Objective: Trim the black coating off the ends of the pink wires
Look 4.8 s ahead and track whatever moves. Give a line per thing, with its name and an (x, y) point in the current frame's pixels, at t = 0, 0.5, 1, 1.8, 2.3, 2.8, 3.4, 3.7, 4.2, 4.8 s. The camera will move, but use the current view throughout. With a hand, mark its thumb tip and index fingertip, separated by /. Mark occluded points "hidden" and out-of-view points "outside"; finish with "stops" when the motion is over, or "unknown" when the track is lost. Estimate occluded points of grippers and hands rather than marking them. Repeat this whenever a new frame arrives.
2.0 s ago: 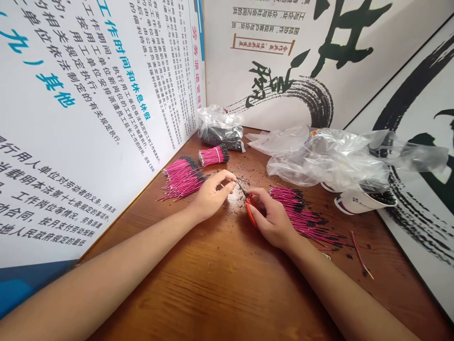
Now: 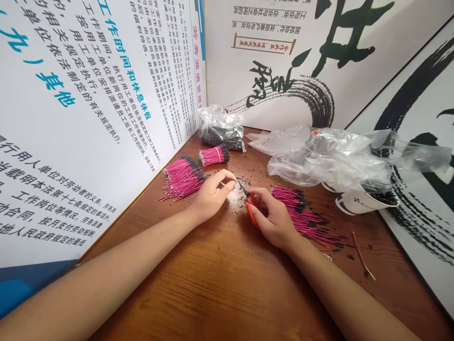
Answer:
orange-handled scissors: (249, 200) (249, 199) (252, 200) (251, 201) (250, 201) (260, 196) (351, 214) (341, 214) (281, 219) (259, 208)
pink wire with black tip: hidden hidden hidden hidden hidden hidden hidden (312, 223) (246, 183) (237, 184)
left hand: (235, 182)/(235, 185) (235, 183)/(237, 184) (226, 185)/(222, 190) (193, 175)/(191, 179) (181, 167)/(180, 176) (228, 189)/(226, 193) (303, 239)/(302, 235) (300, 229)/(298, 228) (245, 186)/(244, 189) (235, 186)/(237, 189)
right hand: (250, 206)/(246, 196) (250, 205)/(246, 196) (251, 206)/(249, 196) (251, 208)/(248, 199) (250, 208)/(247, 198) (259, 200)/(257, 191) (343, 213)/(346, 204) (335, 215)/(336, 205) (280, 216)/(286, 209) (259, 211)/(261, 202)

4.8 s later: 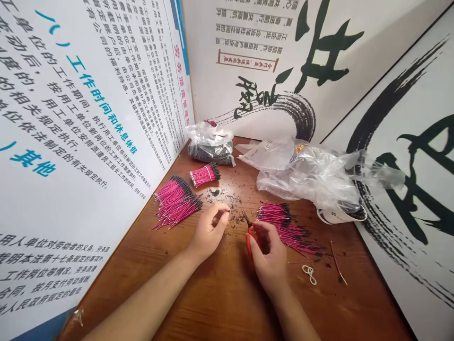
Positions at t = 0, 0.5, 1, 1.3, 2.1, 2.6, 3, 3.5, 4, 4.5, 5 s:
right hand: (250, 235)/(252, 225) (243, 241)/(244, 229) (243, 241)/(244, 229) (243, 241)/(244, 229) (243, 239)/(241, 226) stops

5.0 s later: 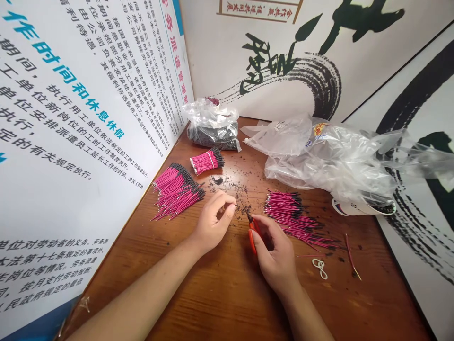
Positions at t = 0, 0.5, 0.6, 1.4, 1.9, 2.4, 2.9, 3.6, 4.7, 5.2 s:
left hand: (234, 205)/(235, 211) (235, 206)/(236, 212) (235, 206)/(236, 211) (234, 207)/(239, 213) (234, 207)/(241, 205) (232, 205)/(237, 203) (235, 201)/(241, 199) (238, 203)/(241, 204) stops

